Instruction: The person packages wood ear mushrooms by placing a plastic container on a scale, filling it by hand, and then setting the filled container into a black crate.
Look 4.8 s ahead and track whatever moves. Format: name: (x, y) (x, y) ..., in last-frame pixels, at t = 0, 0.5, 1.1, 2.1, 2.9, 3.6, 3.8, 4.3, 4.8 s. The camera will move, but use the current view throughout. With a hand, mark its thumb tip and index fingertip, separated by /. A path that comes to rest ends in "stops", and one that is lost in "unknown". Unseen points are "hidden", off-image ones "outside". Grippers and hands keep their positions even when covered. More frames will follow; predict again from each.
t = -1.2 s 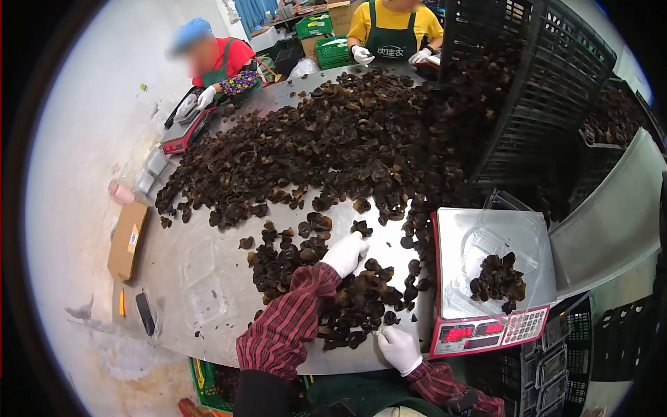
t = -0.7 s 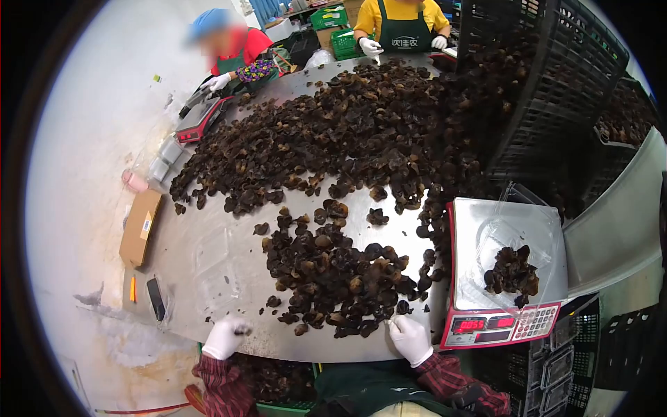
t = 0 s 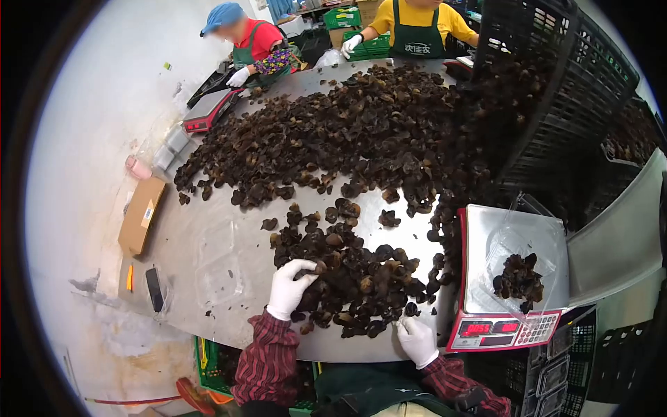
clear plastic clamshell container: (521, 264) (521, 264) (521, 264) (521, 264) (521, 264) (521, 264) (521, 264) (507, 266) (504, 261)
handful of wood ear mushrooms: hidden hidden hidden hidden hidden (346, 284) (356, 274) (369, 238) (514, 280)
left hand: (312, 279)/(313, 269) (349, 228)/(352, 205) (332, 204)/(333, 194) (256, 333)/(251, 318) (285, 285)/(287, 279) (366, 301)/(375, 270) (356, 284)/(368, 271) (377, 246)/(380, 234) (495, 295)/(528, 273)
right hand: (397, 323)/(401, 326) (399, 322)/(401, 326) (397, 323)/(401, 326) (397, 323)/(401, 326) (398, 325)/(400, 327) (493, 336)/(489, 335) (553, 317)/(560, 310) (537, 297)/(533, 292) (532, 289)/(529, 285)

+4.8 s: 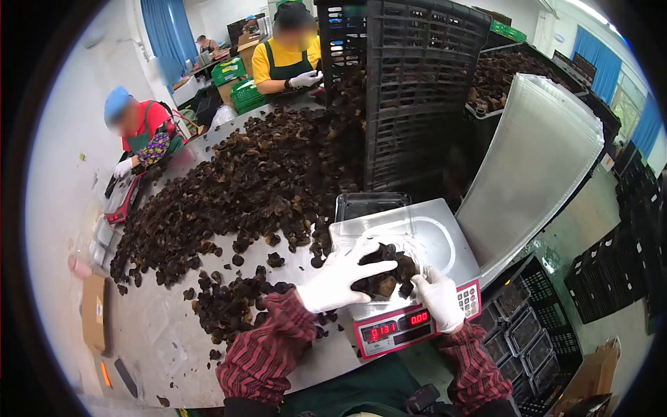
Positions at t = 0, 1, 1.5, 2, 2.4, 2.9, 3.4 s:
handful of wood ear mushrooms: hidden (280, 307) (284, 303) (356, 273) hidden hidden hidden
left hand: (368, 298)/(392, 267) (279, 308)/(279, 301) (290, 306)/(291, 298) (357, 279)/(376, 264) (320, 275)/(326, 262) (328, 276)/(332, 270) (335, 289)/(331, 269)
right hand: (416, 278)/(415, 274) (444, 276)/(438, 282) (443, 282)/(438, 286) (436, 281)/(432, 284) (437, 281)/(432, 285) (425, 284)/(425, 295) (445, 275)/(427, 295)

